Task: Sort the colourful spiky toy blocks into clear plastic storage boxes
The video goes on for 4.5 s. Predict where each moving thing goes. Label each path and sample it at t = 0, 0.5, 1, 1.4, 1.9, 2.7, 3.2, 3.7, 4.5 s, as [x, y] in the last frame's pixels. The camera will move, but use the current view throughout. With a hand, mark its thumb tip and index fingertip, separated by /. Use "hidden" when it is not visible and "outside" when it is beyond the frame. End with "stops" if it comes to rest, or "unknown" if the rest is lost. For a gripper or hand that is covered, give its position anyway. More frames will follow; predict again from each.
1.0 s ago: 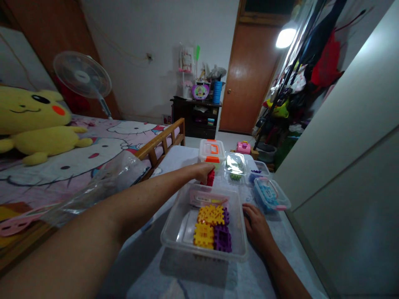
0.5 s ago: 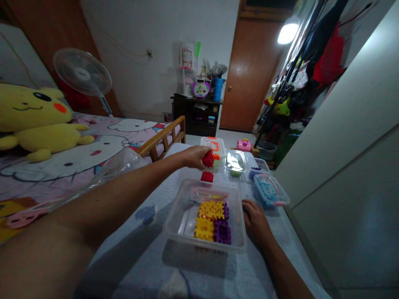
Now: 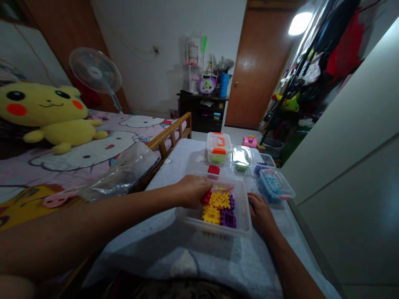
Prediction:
left hand: [201, 202]/[209, 193] [201, 203]/[206, 196] [202, 204]/[207, 194] [206, 197]/[207, 195] [191, 212]/[194, 217] [193, 218]/[195, 227] [194, 212]/[196, 221] [210, 170]/[219, 163] [212, 181]/[215, 174]

